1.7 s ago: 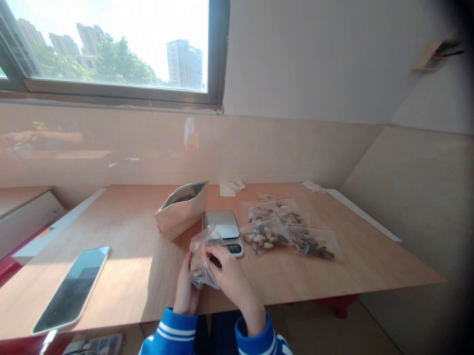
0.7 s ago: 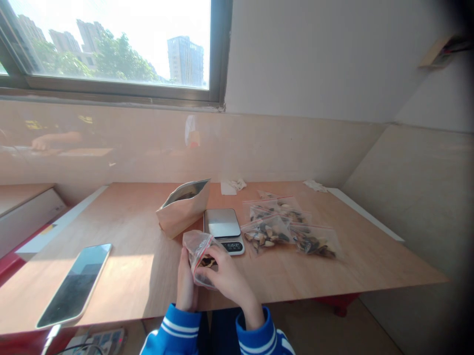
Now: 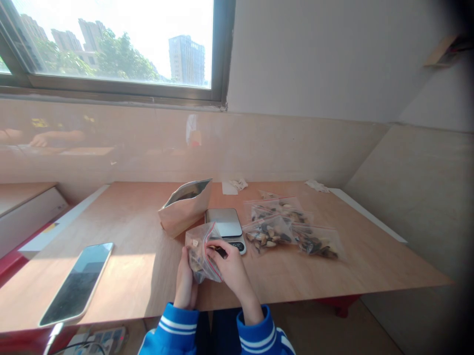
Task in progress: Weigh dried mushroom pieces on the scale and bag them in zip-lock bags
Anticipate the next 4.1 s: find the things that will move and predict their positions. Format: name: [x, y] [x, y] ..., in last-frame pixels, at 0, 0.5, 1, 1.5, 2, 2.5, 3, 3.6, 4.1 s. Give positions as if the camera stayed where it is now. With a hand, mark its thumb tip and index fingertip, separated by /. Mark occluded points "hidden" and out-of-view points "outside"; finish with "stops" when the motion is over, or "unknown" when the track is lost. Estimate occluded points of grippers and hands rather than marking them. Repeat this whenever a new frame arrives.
handful of dark dried mushroom pieces: [218, 251] [223, 244] [223, 231] [192, 190] [188, 198] [186, 202] [191, 196] hidden hidden
right hand: [208, 249]/[203, 247] [216, 239]/[211, 236] [217, 226]/[213, 223] [185, 188]/[180, 186] [184, 200]/[183, 196] [187, 202]/[181, 205] [199, 201]/[184, 197] [195, 196]/[189, 193] [203, 230]/[193, 236]

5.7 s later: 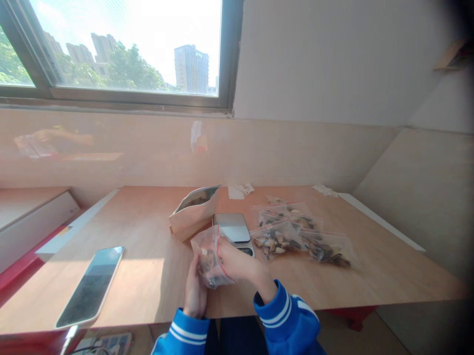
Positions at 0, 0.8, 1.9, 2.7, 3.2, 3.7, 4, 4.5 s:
handful of dark dried mushroom pieces: hidden hidden [219, 229] [200, 192] [198, 199] hidden hidden hidden
left hand: [200, 253]/[209, 245] [195, 252]/[201, 243] [196, 251]/[199, 239] [197, 252]/[206, 243] [196, 251]/[206, 244] [196, 250]/[203, 242] [195, 251]/[200, 243] [194, 252]/[204, 245]

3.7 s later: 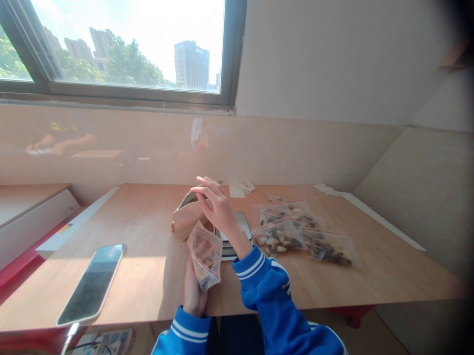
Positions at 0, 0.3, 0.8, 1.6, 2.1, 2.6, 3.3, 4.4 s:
handful of tan dried mushroom pieces: hidden hidden hidden [210, 263] [211, 261] [211, 239] [212, 191] hidden
right hand: [201, 195]/[192, 194] [206, 229]/[199, 236] [206, 286]/[207, 274] [207, 293]/[206, 274] [203, 282]/[204, 267] [206, 248]/[209, 234] [204, 192]/[210, 185] [208, 201]/[201, 202]

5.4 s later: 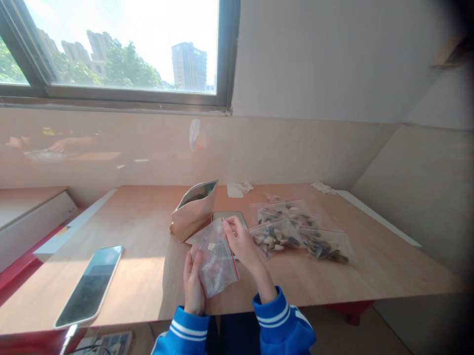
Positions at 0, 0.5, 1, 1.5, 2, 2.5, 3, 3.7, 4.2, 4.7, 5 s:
clear zip-lock bag with red seal: [214, 258] [214, 260] [208, 259] [188, 267] stops
clear zip-lock bag with red seal: [276, 238] [276, 238] [276, 238] [275, 235] [282, 242] [259, 266] [230, 277] [222, 267] [222, 267] [232, 260] [234, 259]
left hand: [201, 253]/[200, 245] [200, 253]/[199, 251] [191, 250]/[187, 249] [180, 256]/[164, 243] [195, 277]/[198, 261] [242, 281]/[242, 278] [221, 260]/[217, 273] [222, 261]/[218, 277] [221, 257]/[217, 274] [192, 248]/[198, 265] [219, 255]/[229, 256]
right hand: [224, 223]/[223, 227] [230, 238]/[229, 233] [237, 261]/[234, 263] [268, 253]/[267, 240] [295, 241]/[300, 236] [271, 236]/[274, 235] [241, 247]/[243, 261] [222, 265]/[221, 280] [218, 263]/[227, 277] [257, 246]/[250, 255] [267, 253]/[254, 247]

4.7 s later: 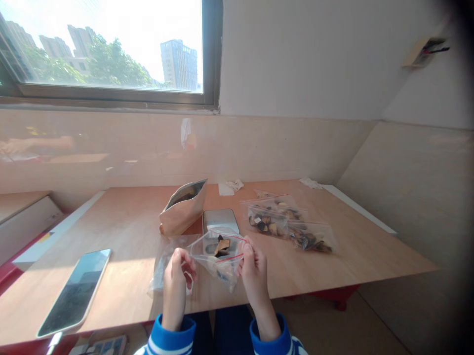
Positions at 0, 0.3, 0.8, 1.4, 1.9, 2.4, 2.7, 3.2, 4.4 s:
clear zip-lock bag with red seal: [218, 256] [221, 255] [206, 248] [213, 252] [215, 255] [216, 254] [215, 253] [207, 251] [213, 253]
left hand: [181, 247]/[187, 265] [208, 253]/[219, 254] [190, 246]/[202, 238] [200, 253]/[202, 244] [200, 253]/[204, 244] [200, 252]/[205, 242] [198, 250]/[205, 237] [191, 246]/[200, 236] [203, 252]/[207, 242]
right hand: [244, 242]/[238, 251] [253, 248]/[242, 243] [232, 241]/[230, 240] [213, 256]/[208, 237] [211, 259]/[209, 240] [210, 252]/[212, 244] [211, 251]/[212, 245] [215, 250]/[218, 247] [208, 254]/[217, 240]

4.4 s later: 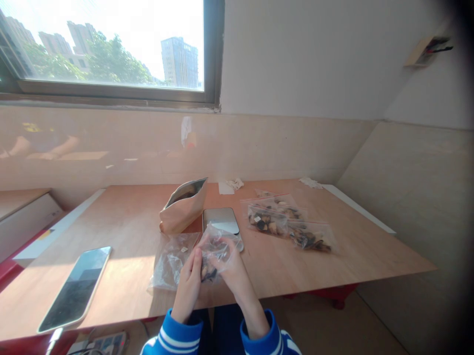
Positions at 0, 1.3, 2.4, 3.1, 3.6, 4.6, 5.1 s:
clear zip-lock bag with red seal: [213, 251] [200, 245] [200, 249] [196, 255] [199, 253] [200, 249] [202, 248]
handful of brown dried mushroom slices: [220, 245] [224, 245] [231, 233] [189, 184] [184, 193] hidden hidden
left hand: [203, 250]/[207, 240] [186, 246]/[188, 234] [193, 255]/[196, 242] [193, 256]/[197, 245] [193, 258]/[195, 246] [193, 254]/[199, 242] [190, 257]/[196, 242]
right hand: [208, 252]/[217, 238] [212, 242]/[218, 239] [232, 230]/[235, 228] [184, 184]/[187, 182] [183, 197]/[183, 194] [203, 182]/[197, 189] [203, 245]/[199, 246]

